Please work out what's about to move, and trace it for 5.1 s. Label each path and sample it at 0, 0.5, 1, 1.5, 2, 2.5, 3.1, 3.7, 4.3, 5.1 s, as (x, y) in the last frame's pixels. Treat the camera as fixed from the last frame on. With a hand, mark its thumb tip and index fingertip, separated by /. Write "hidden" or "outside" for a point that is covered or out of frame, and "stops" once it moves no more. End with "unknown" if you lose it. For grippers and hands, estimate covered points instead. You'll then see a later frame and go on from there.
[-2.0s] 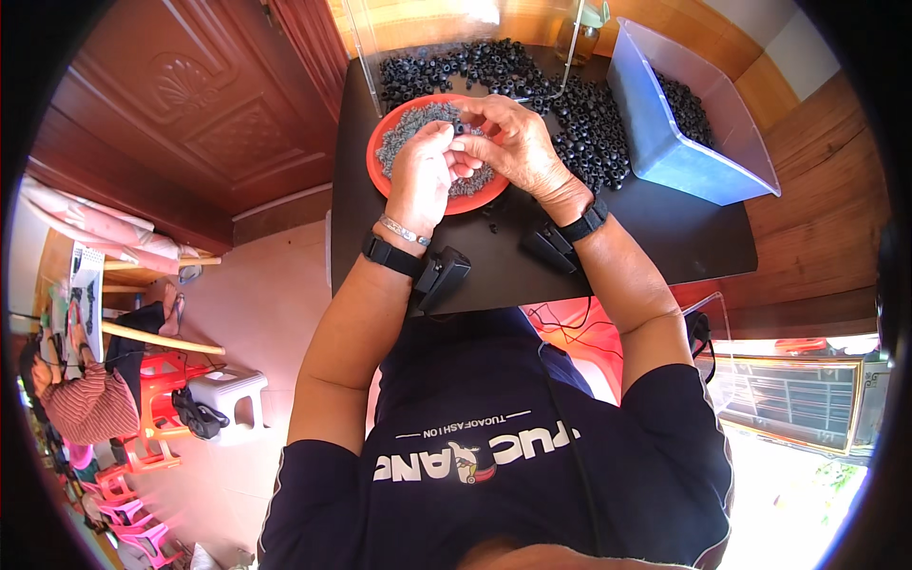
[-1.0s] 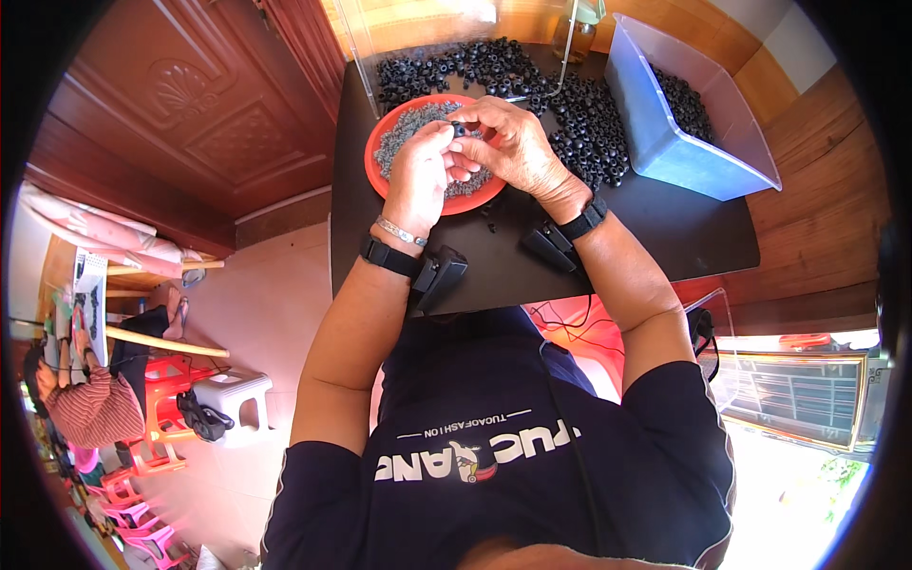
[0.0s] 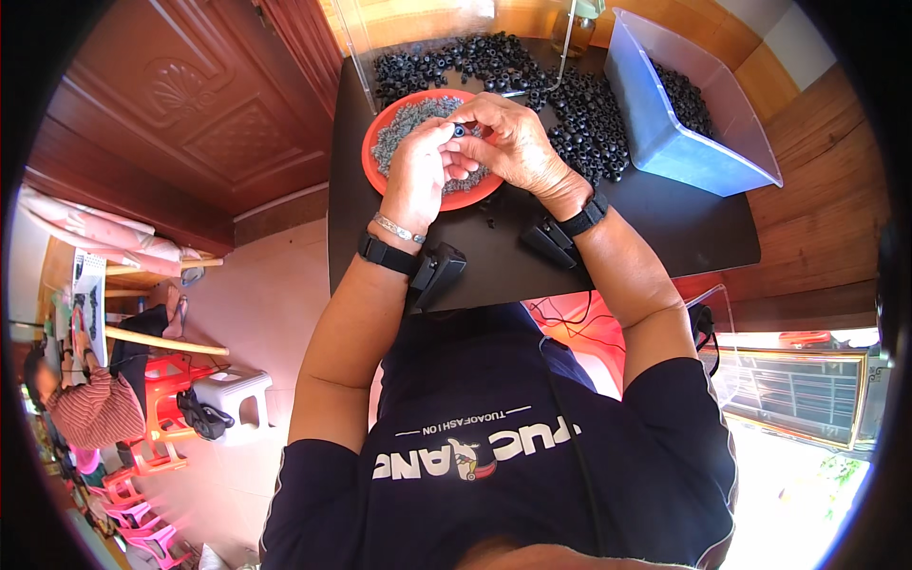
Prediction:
small black plastic cap: (459, 131) (460, 131) (458, 128) (456, 131) (455, 130) (456, 131) (462, 129) (470, 191) (479, 261) (479, 261)
right hand: (459, 143)/(456, 119) (459, 143)/(455, 121) (455, 144)/(454, 118) (452, 149)/(450, 120) (449, 152)/(451, 122) (452, 150)/(449, 120) (452, 147)/(449, 119) (457, 151)/(453, 135) (453, 149)/(455, 132) (486, 166)/(477, 143)

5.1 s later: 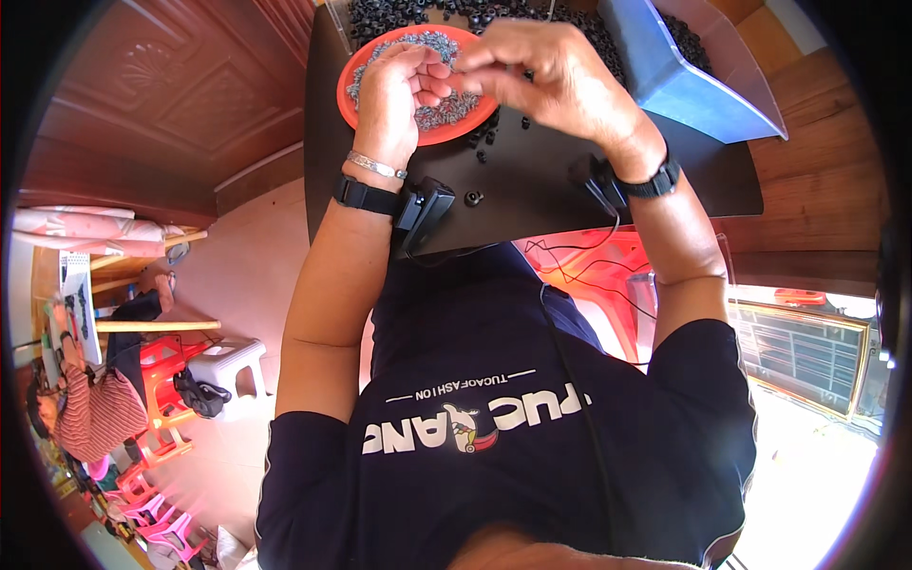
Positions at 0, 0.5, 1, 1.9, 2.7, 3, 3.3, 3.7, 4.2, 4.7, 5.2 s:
small black plastic cap: (473, 198) (455, 136) (434, 71) (421, 57) (423, 53) (428, 51) (428, 48) hidden hidden hidden hidden
left hand: (416, 50)/(435, 55) (378, 43)/(396, 47) (390, 43)/(411, 49) (404, 53)/(420, 59) (403, 53)/(420, 56) (404, 54)/(422, 53) (403, 50)/(422, 53) (401, 53)/(421, 61) (401, 50)/(419, 61) (404, 51)/(424, 60) (422, 56)/(436, 64)
right hand: (474, 92)/(463, 68) (476, 202)/(468, 186) (459, 85)/(443, 66) (429, 71)/(431, 44) (427, 68)/(423, 39) (428, 64)/(424, 41) (431, 60)/(427, 39) outside (564, 9)/(564, 0) (534, 50)/(531, 49) (446, 71)/(438, 45)

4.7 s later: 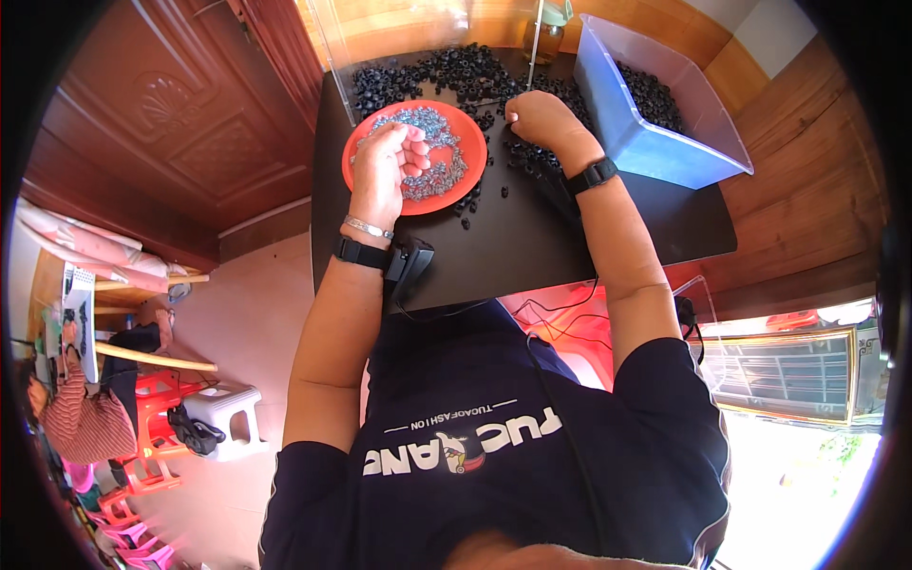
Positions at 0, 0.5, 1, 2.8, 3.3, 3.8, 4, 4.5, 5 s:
small black plastic cap: hidden (429, 131) (428, 136) (431, 138) (431, 136) (422, 135) (394, 127) stops
left hand: (399, 128)/(416, 136) (414, 133)/(426, 140) (415, 137)/(432, 137) (417, 133)/(430, 139) (417, 132)/(430, 139) (406, 128)/(427, 136) (380, 123)/(400, 131) stops
right hand: (513, 120)/(512, 119) (434, 146)/(428, 123) (434, 150)/(429, 126) (436, 154)/(434, 132) (430, 151)/(432, 131) (430, 151)/(430, 128) (434, 161)/(432, 148) (439, 180)/(436, 173) (433, 174)/(436, 168)

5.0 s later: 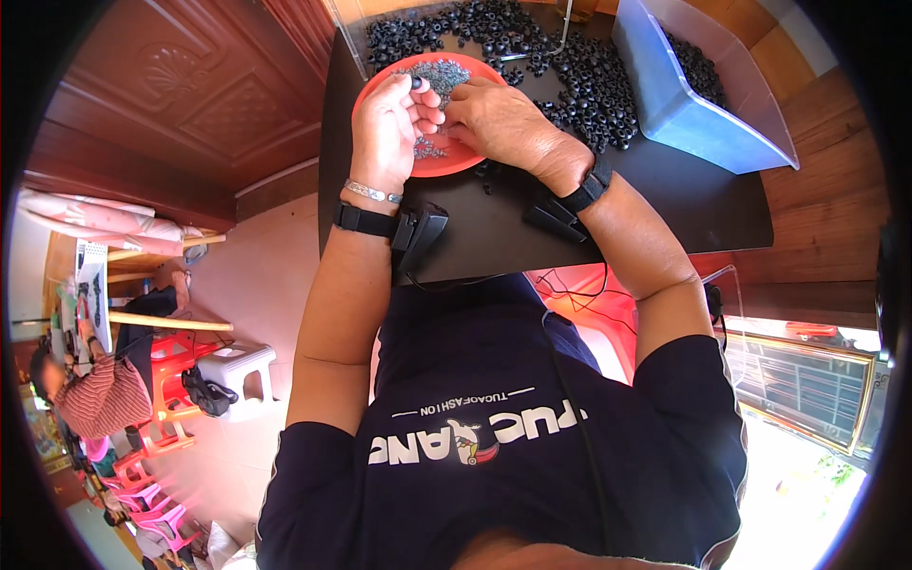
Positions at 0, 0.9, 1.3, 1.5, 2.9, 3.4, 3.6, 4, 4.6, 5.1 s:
right hand: (454, 131)/(459, 125) (460, 133)/(463, 125) (463, 131)/(461, 125) (467, 132)/(468, 125) (455, 133)/(455, 124) (454, 141)/(457, 133) (452, 142)/(453, 130) (451, 140)/(449, 129) (486, 101)/(485, 92) (469, 115)/(473, 110)

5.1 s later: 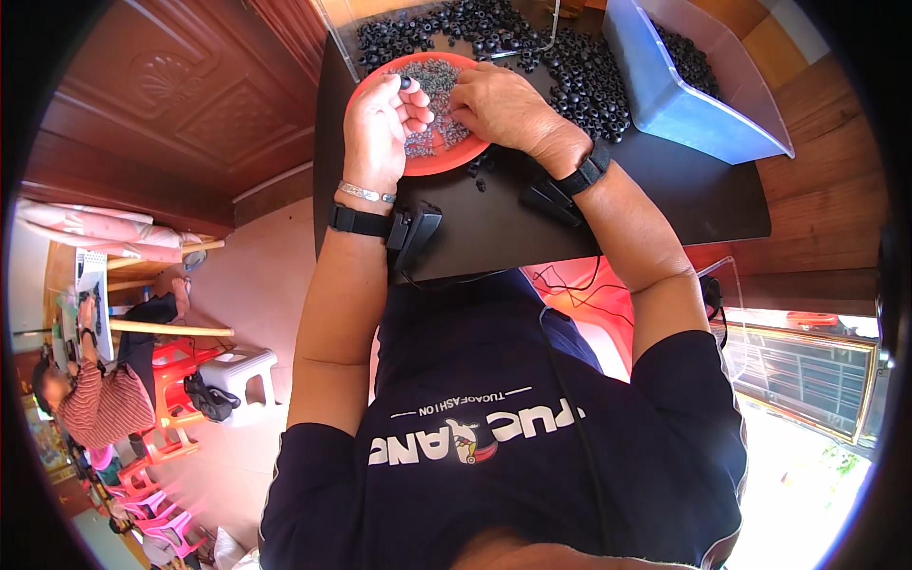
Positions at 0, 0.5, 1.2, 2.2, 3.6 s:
small black plastic cap: (405, 83) (410, 83) (413, 83) (425, 86) (427, 86)
left hand: (390, 78)/(411, 87) (396, 76)/(414, 88) (398, 77)/(418, 88) (409, 81)/(429, 92) (412, 80)/(432, 93)
right hand: (462, 113)/(466, 107) (457, 114)/(458, 107) (459, 124)/(451, 118) (451, 131)/(449, 118) (455, 123)/(454, 114)

